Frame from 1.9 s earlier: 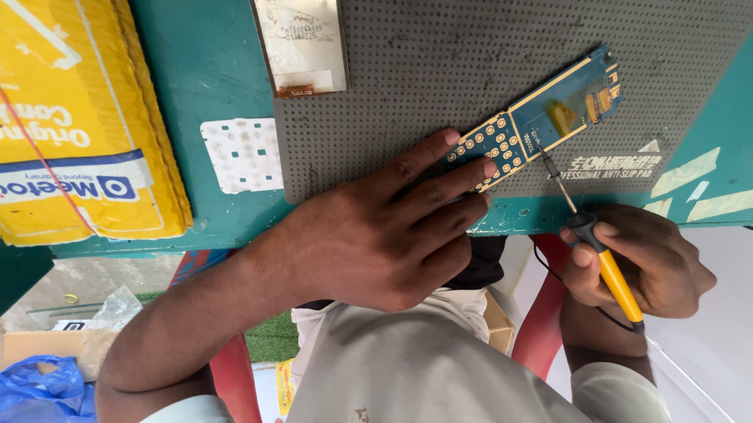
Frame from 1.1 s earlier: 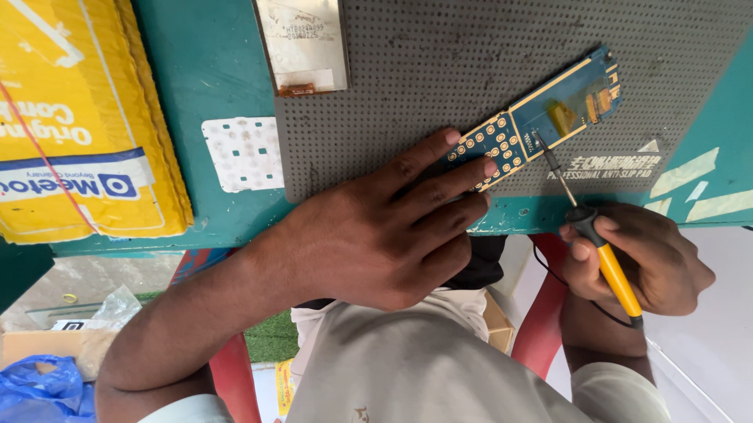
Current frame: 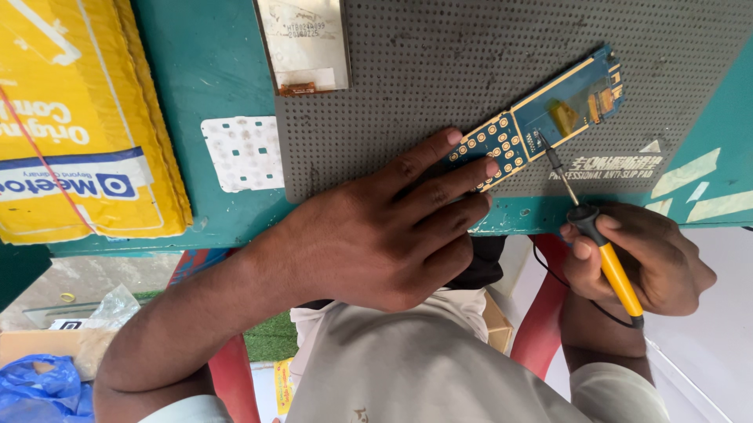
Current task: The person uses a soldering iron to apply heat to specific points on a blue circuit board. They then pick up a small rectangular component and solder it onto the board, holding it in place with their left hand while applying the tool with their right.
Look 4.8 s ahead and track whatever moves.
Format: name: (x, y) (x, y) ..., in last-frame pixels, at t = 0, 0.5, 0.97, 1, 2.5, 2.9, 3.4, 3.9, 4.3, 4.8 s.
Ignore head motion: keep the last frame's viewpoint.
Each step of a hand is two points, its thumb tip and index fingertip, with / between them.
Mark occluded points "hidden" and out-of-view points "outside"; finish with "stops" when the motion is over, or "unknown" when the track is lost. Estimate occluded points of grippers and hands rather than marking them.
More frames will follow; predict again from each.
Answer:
right hand: (577, 232)/(613, 221) (579, 232)/(614, 219) (580, 233)/(614, 221) (578, 232)/(613, 220) (574, 242)/(613, 227) (579, 234)/(615, 222) (579, 233)/(615, 219) (578, 234)/(615, 220) (579, 234)/(615, 219) (590, 247)/(627, 232)

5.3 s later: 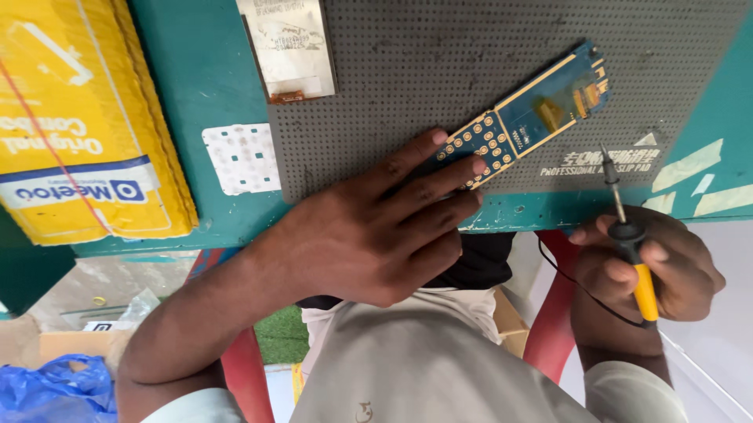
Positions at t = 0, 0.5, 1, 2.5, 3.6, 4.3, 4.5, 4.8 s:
yellow-handled soldering iron: (628, 239) (619, 230) (672, 293) (568, 223) stops
left hand: (441, 249)/(424, 230) (448, 251)/(425, 239) (462, 256)/(443, 250) (453, 239)/(426, 231) (451, 246)/(420, 236) stops
right hand: (612, 274)/(652, 239) (603, 243)/(635, 224) (624, 240)/(698, 229) (558, 224)/(592, 219) stops

